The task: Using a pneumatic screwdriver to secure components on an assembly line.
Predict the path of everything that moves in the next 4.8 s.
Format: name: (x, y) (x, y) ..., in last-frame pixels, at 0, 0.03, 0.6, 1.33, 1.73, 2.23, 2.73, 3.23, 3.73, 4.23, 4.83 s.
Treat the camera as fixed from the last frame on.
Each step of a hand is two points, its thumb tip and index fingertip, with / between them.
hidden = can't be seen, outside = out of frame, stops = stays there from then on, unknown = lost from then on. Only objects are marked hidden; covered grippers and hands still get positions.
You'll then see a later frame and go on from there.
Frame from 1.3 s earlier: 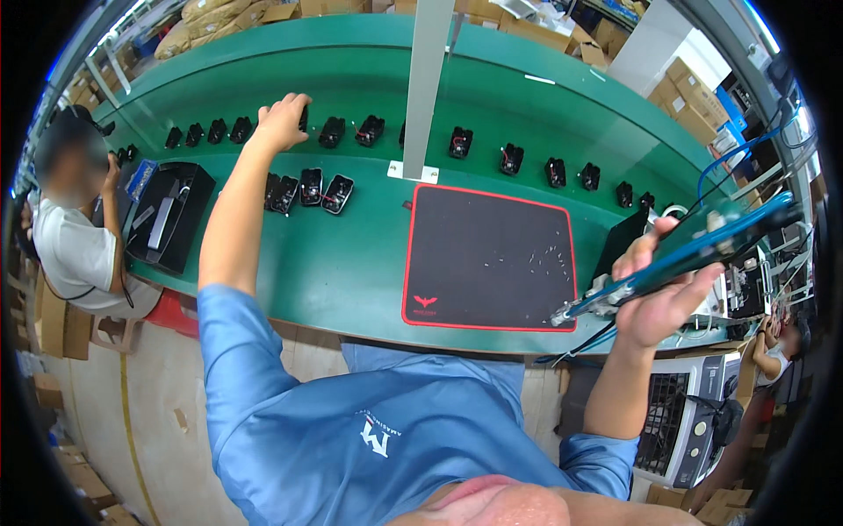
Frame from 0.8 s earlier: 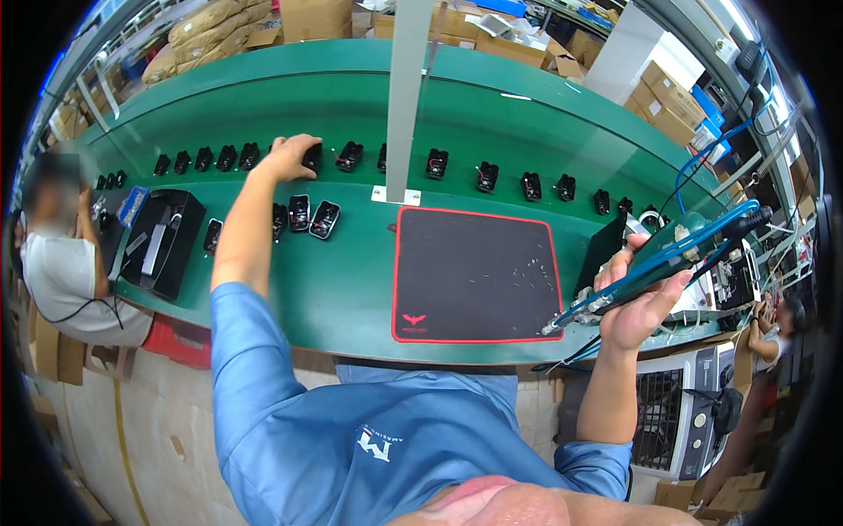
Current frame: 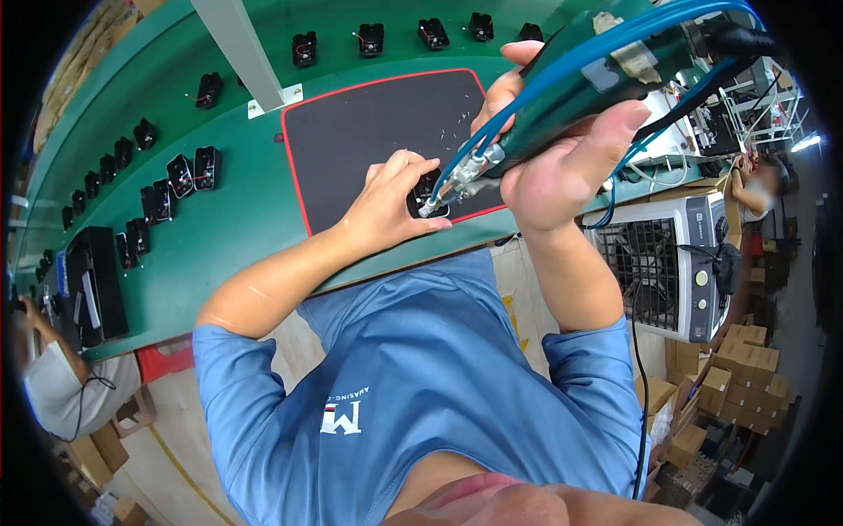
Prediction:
green pneumatic screwdriver with blue hoses: (586, 95) (584, 94) (587, 99) (628, 85) (562, 88) (548, 88) (675, 97) (657, 111) (629, 74) (573, 93) (579, 97)
black mouse housing: (427, 195) (426, 195) (425, 196) (429, 196) (430, 200) (429, 200) (214, 113) (182, 120) (150, 129) stops
black mouse housing: (209, 89) (209, 89) (209, 89) (209, 89) (209, 89) (209, 89) (201, 96) (196, 101) (377, 142) (428, 195) (427, 193)
left hand: (441, 230)/(436, 162) (442, 229)/(437, 161) (440, 231)/(436, 166) (440, 233)/(437, 165) (444, 231)/(437, 169) (442, 230)/(439, 173) (239, 135)/(240, 66) (185, 120)/(198, 70) (390, 178)/(393, 103) (437, 220)/(441, 160) (436, 218)/(440, 159)
right hand: (667, 120)/(506, 45) (663, 122)/(503, 48) (664, 134)/(497, 58) (731, 160)/(558, 20) (637, 117)/(475, 59) (629, 137)/(467, 73) (770, 127)/(653, 16) (694, 132)/(601, 78) (697, 108)/(560, 27) (654, 124)/(507, 60) (654, 129)/(506, 61)

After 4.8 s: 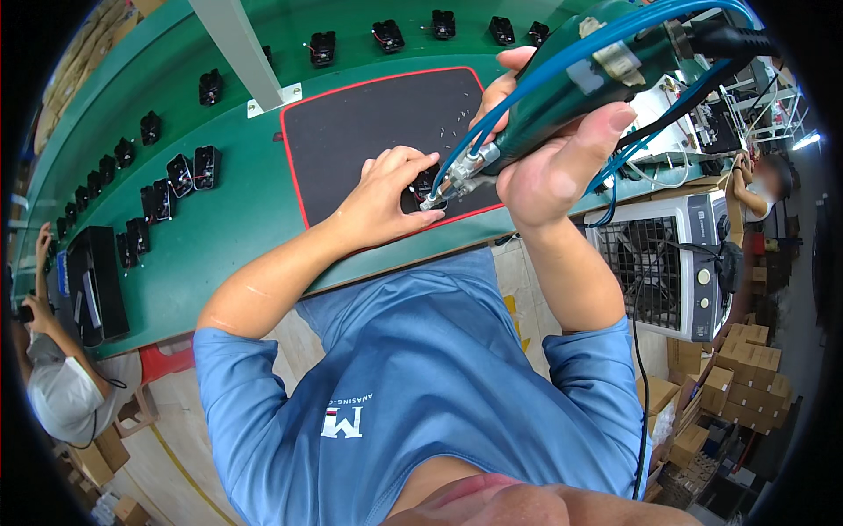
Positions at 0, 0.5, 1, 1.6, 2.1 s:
green pneumatic screwdriver with blue hoses: (573, 92) (595, 85) (610, 73) (605, 41) (579, 79)
right hand: (652, 124)/(498, 57) (682, 118)/(516, 36) (695, 96)/(535, 25) (711, 62)/outside (659, 103)/(508, 35)

